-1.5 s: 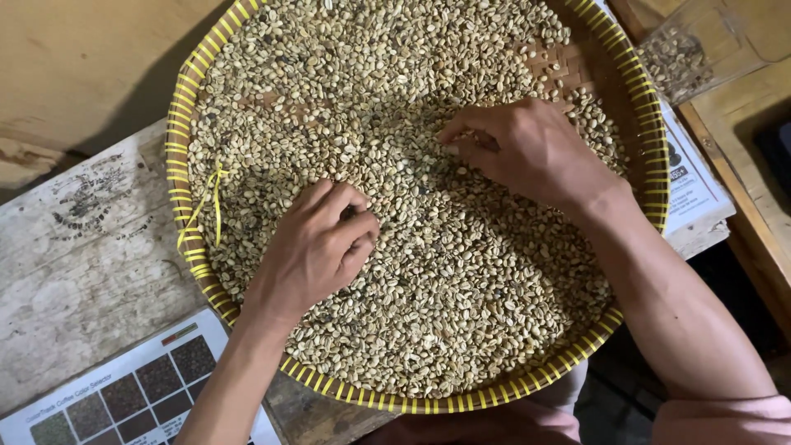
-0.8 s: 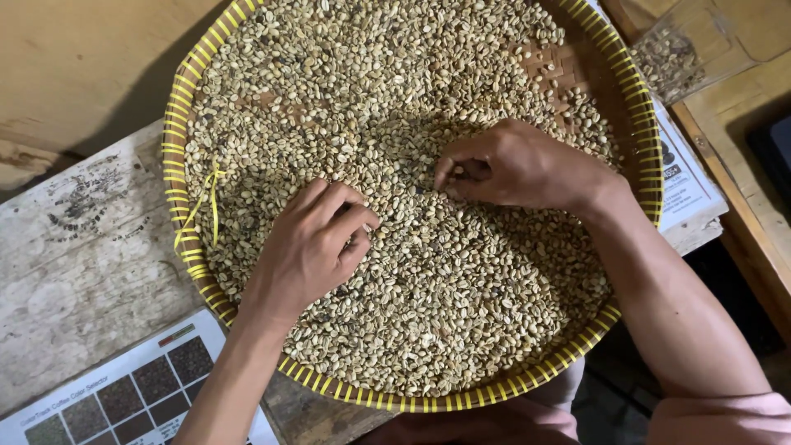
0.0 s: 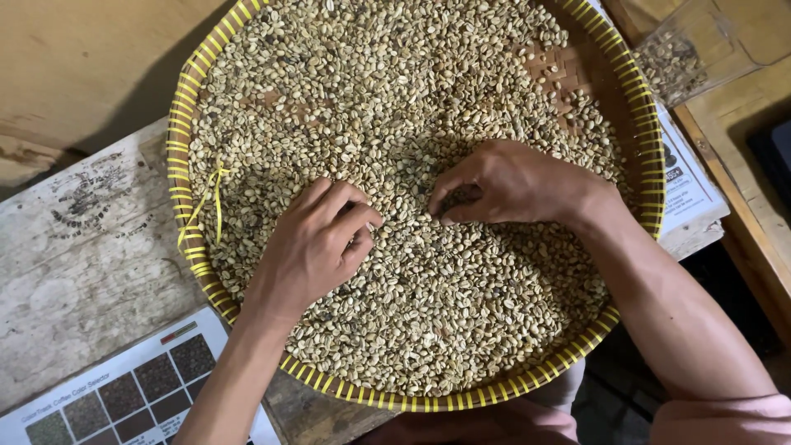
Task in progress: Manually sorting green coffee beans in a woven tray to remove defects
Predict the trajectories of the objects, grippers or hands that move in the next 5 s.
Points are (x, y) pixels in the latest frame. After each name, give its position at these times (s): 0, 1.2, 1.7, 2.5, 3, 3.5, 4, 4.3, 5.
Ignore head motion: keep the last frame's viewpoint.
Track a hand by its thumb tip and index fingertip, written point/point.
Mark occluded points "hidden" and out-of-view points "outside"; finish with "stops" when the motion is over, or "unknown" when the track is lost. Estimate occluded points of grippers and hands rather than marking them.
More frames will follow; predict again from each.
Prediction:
left hand: (365, 226)/(372, 227) (352, 206)/(363, 200) (355, 208)/(363, 201) (320, 194)/(332, 177) (358, 202)/(341, 180) (391, 242)/(372, 215) (345, 194)/(345, 186) (320, 190)/(336, 175) (329, 197)/(341, 191)
right hand: (437, 231)/(426, 208) (474, 139)/(451, 158) (475, 126)/(452, 146) (384, 173)/(395, 174) (438, 119)/(461, 117) (435, 124)/(449, 140) (412, 178)/(431, 182) (406, 189)/(404, 178) (418, 149)/(412, 135)

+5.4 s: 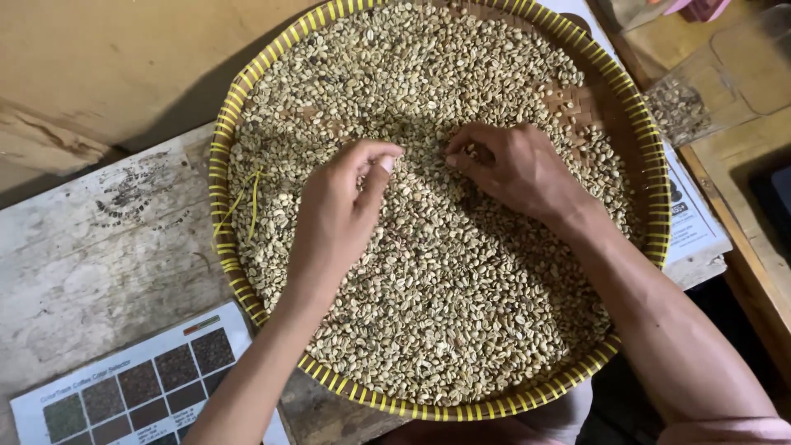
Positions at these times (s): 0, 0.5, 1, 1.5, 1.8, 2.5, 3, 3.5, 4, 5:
left hand: (385, 172)/(398, 169) (380, 195)/(386, 190) (378, 198)/(387, 190) (386, 208)/(390, 198) (416, 245)/(406, 226) (433, 256)/(432, 232) (406, 221)/(412, 206) (406, 221)/(409, 205) (426, 235)/(431, 221) (386, 199)/(394, 185)
right hand: (461, 159)/(452, 154) (428, 209)/(418, 201) (422, 240)/(410, 232) (446, 202)/(432, 207) (464, 145)/(459, 172) (451, 170)/(441, 172) (462, 247)/(441, 228) (453, 248)/(439, 230) (462, 210)/(448, 202) (460, 173)/(434, 181)

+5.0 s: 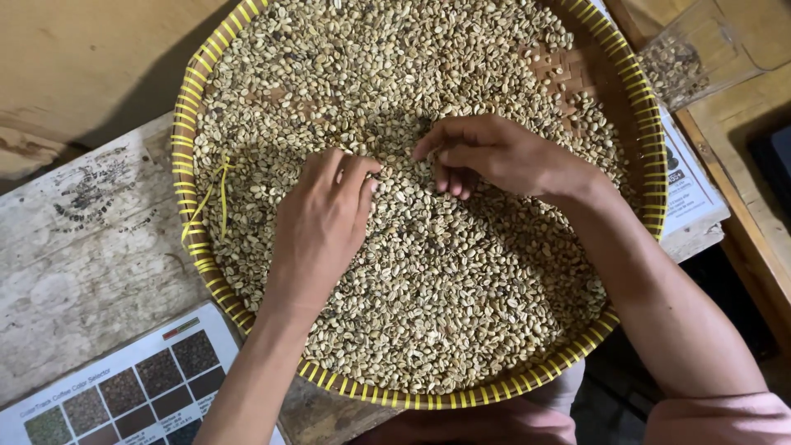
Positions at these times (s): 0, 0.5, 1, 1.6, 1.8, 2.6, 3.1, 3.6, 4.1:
left hand: (363, 186)/(371, 171) (368, 190)/(371, 177) (381, 199)/(381, 186) (352, 190)/(363, 166) (339, 190)/(349, 156) (337, 183)/(345, 162) (363, 152)/(358, 105) (503, 314)/(511, 228) (463, 191)/(452, 113)
right hand: (441, 154)/(414, 164) (440, 236)/(413, 209) (422, 186)/(415, 173) (452, 108)/(463, 114) (409, 150)/(416, 163) (449, 110)/(464, 114) (474, 89)/(476, 95) (480, 87)/(480, 92) (484, 86)/(482, 97)

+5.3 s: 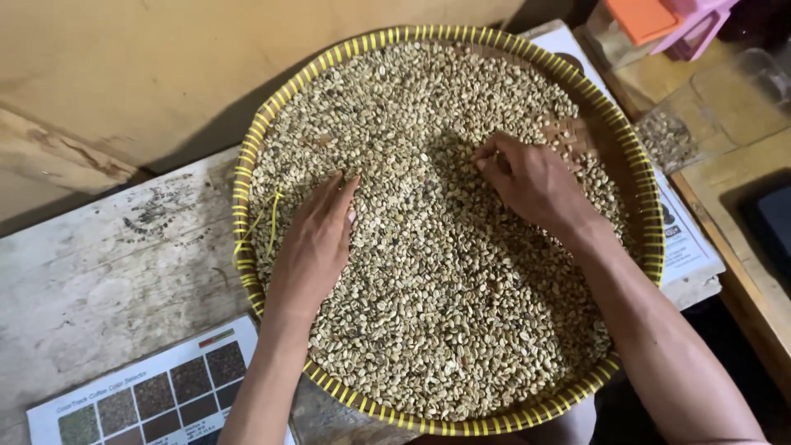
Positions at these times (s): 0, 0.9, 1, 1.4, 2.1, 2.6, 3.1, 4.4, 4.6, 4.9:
left hand: (344, 222)/(354, 176) (336, 224)/(347, 182) (336, 226)/(349, 184) (335, 227)/(347, 187) (332, 231)/(344, 190) (335, 230)/(345, 192) (340, 214)/(347, 185) (503, 292)/(474, 223) (529, 294)/(508, 230) (507, 189)/(490, 140)
right hand: (481, 169)/(478, 164) (482, 173)/(479, 163) (479, 176)/(475, 161) (486, 168)/(490, 142) (483, 170)/(479, 146) (481, 169)/(478, 145) (440, 196)/(435, 172) (453, 149)/(452, 127) (478, 144)/(466, 126) (510, 151)/(501, 129)

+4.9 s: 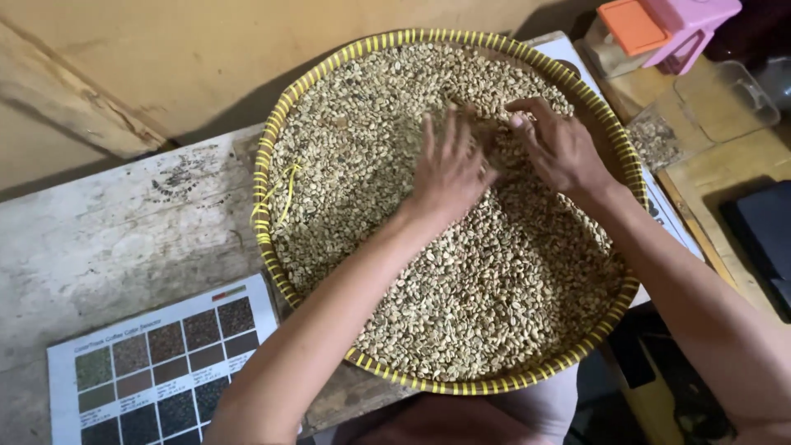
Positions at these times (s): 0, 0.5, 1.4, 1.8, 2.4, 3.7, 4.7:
left hand: (505, 166)/(492, 123) (418, 198)/(408, 158) (375, 213)/(390, 199) (375, 228)/(380, 217) (364, 232)/(372, 214) (413, 218)/(411, 217) (508, 280)/(496, 284)
right hand: (509, 130)/(502, 111) (494, 139)/(489, 118) (472, 231)/(470, 227) (468, 257)/(464, 240) (485, 228)/(483, 212) (517, 186)/(485, 180) (571, 169)/(553, 143)

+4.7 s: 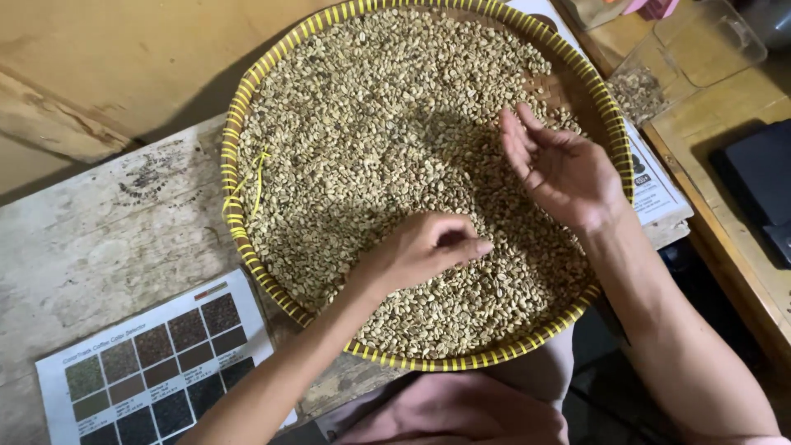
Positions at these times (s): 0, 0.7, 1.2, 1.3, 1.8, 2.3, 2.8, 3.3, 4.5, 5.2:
left hand: (482, 254)/(472, 258) (429, 110)/(433, 95) (319, 175)/(323, 161) (322, 181)/(323, 166) (352, 180)/(333, 131) (363, 168)/(356, 130) (358, 175)/(355, 134) (339, 181)/(345, 134) (328, 178)/(344, 133) (393, 211)/(399, 211)
right hand: (541, 132)/(521, 106) (588, 116)/(564, 96) (542, 121)/(524, 101) (537, 117)/(521, 105) (487, 76)/(455, 62) (458, 92)/(423, 69) (440, 108)/(406, 83) (428, 113)/(418, 129) (371, 229)/(363, 220) (450, 105)/(429, 105)

